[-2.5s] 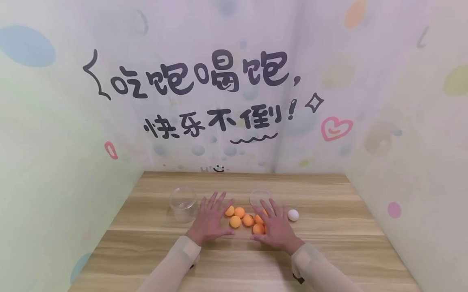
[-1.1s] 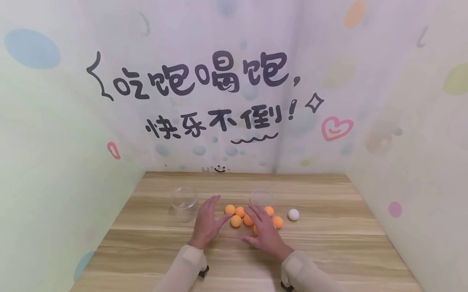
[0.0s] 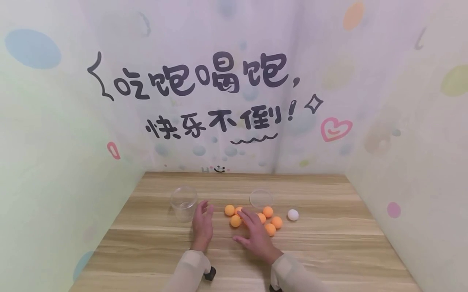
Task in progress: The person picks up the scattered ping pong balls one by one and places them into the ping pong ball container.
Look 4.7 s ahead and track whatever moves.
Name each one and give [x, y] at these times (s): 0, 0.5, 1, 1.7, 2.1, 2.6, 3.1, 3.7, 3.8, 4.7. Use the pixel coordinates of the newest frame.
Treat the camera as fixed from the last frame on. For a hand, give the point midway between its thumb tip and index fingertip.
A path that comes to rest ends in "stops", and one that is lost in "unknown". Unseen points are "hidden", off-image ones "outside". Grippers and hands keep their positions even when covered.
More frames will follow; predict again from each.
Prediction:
orange ping pong ball: [235, 221] [235, 221] [235, 221] [235, 221] [235, 221] [233, 223] [232, 224] [230, 230] stops
left hand: [209, 202] [202, 205] [195, 207] [184, 210] [178, 211] [178, 206] [180, 203] [178, 204] [179, 203] [181, 201]
right hand: [235, 225] [232, 225] [230, 227] [227, 228] [226, 229] [226, 231] stops

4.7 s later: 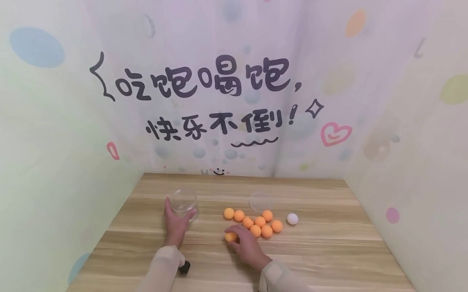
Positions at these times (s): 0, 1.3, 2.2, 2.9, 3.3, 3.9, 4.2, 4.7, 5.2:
clear plastic container: [184, 207] [184, 209] [186, 211] [187, 213] [189, 214] [189, 215] [190, 216] stops
orange ping pong ball: [230, 236] [228, 235] [229, 234] [228, 232] [226, 232] [224, 229] stops
left hand: [181, 203] [182, 206] [185, 207] [186, 210] [186, 210] [187, 212] [188, 212] [189, 213] [191, 214]
right hand: [226, 237] [224, 236] [225, 233] [225, 231] [223, 230] [221, 227] stops

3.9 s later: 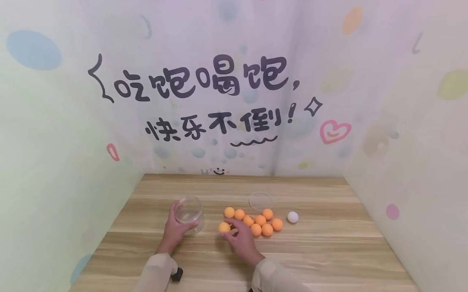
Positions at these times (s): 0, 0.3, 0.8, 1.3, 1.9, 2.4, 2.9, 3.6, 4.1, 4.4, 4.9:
clear plastic container: [189, 215] [190, 216] [191, 216] [193, 217] [194, 217] [196, 218] [196, 219] [198, 222] [199, 223] [199, 223] [204, 224]
orange ping pong ball: [224, 228] [224, 227] [223, 226] [221, 226] [220, 224] [219, 220] [217, 218] [214, 216] stops
left hand: [188, 211] [188, 212] [189, 212] [191, 214] [192, 214] [193, 215] [194, 215] [198, 216] [199, 218] stops
right hand: [221, 226] [221, 226] [220, 224] [219, 224] [216, 222] [216, 218] [216, 216] [213, 214] stops

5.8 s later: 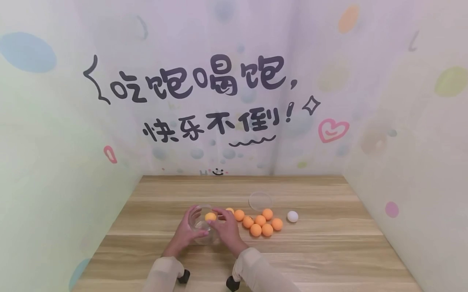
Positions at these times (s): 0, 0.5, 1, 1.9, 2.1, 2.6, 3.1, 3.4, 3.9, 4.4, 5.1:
orange ping pong ball: [210, 217] [202, 229] [197, 225] [205, 220] stops
orange ping pong ball: [230, 212] [230, 212] [230, 212] [230, 212] [230, 212] [226, 215] [225, 217] [222, 218] [222, 220] [223, 222] [224, 226]
right hand: [210, 214] [214, 214] [222, 214] [222, 216] [223, 215] [222, 216] [221, 219] [222, 220] [221, 221] [221, 222] [224, 224]

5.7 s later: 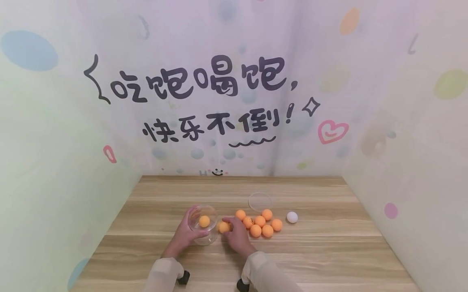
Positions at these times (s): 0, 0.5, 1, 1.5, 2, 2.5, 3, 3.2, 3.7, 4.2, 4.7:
orange ping pong ball: [224, 227] [224, 227] [223, 224] [221, 221] [220, 219] [215, 218] [212, 217] [210, 217] [210, 217] [204, 233] [211, 230]
right hand: [224, 226] [223, 226] [221, 223] [221, 219] [219, 218] [214, 217] [211, 215] [210, 216] [210, 217] [213, 219] [217, 225]

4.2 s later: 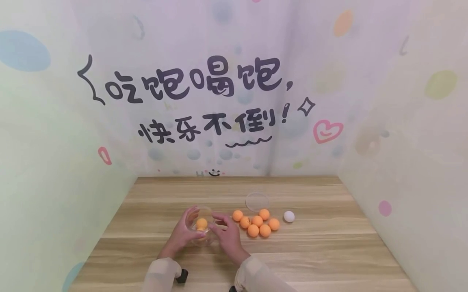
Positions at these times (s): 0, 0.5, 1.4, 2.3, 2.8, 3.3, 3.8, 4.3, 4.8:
right hand: [211, 220] [215, 226] [222, 232] [230, 232] [236, 230] [240, 227] [241, 227] [239, 231] [239, 231]

